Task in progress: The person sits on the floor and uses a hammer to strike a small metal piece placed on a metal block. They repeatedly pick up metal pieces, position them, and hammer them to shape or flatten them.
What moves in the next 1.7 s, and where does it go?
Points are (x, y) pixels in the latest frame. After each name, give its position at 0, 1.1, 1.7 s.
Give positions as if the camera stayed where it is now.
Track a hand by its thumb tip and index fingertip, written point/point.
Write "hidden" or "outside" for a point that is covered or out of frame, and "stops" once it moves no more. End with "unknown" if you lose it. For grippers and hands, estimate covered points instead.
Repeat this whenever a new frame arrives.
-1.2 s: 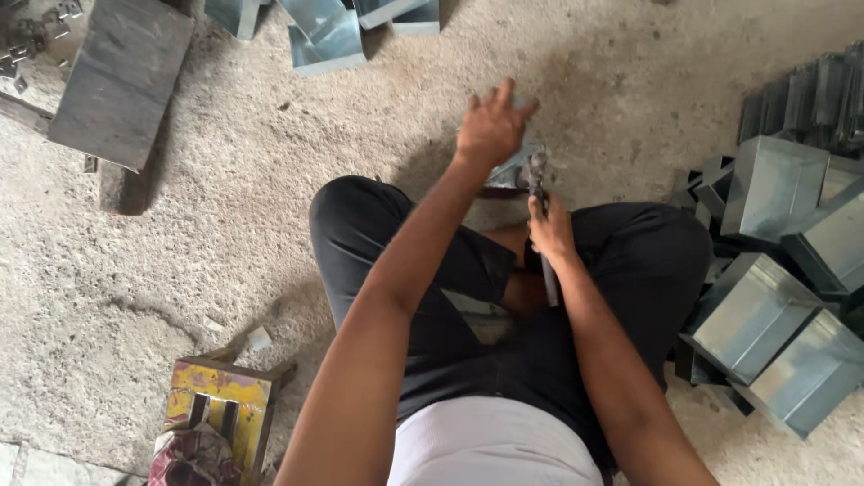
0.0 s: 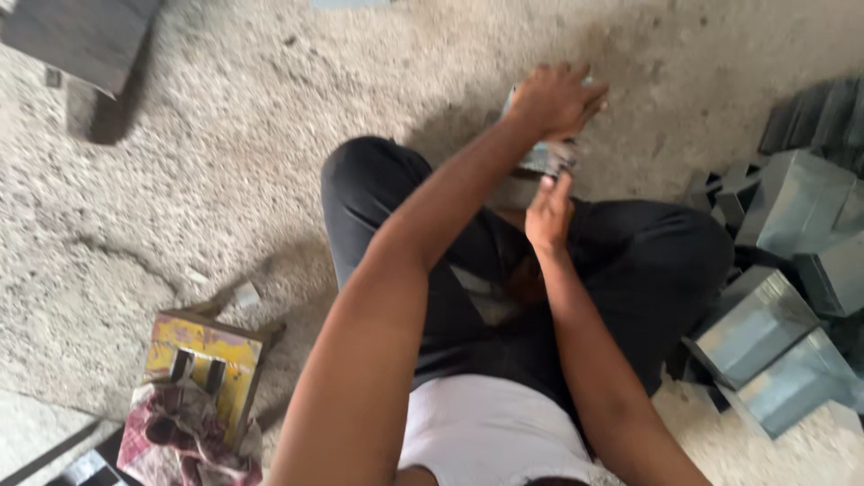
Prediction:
hammer: (553, 189) (527, 180) (553, 187)
right hand: (547, 185)/(555, 176) (519, 185)/(529, 171) (543, 178)/(559, 167)

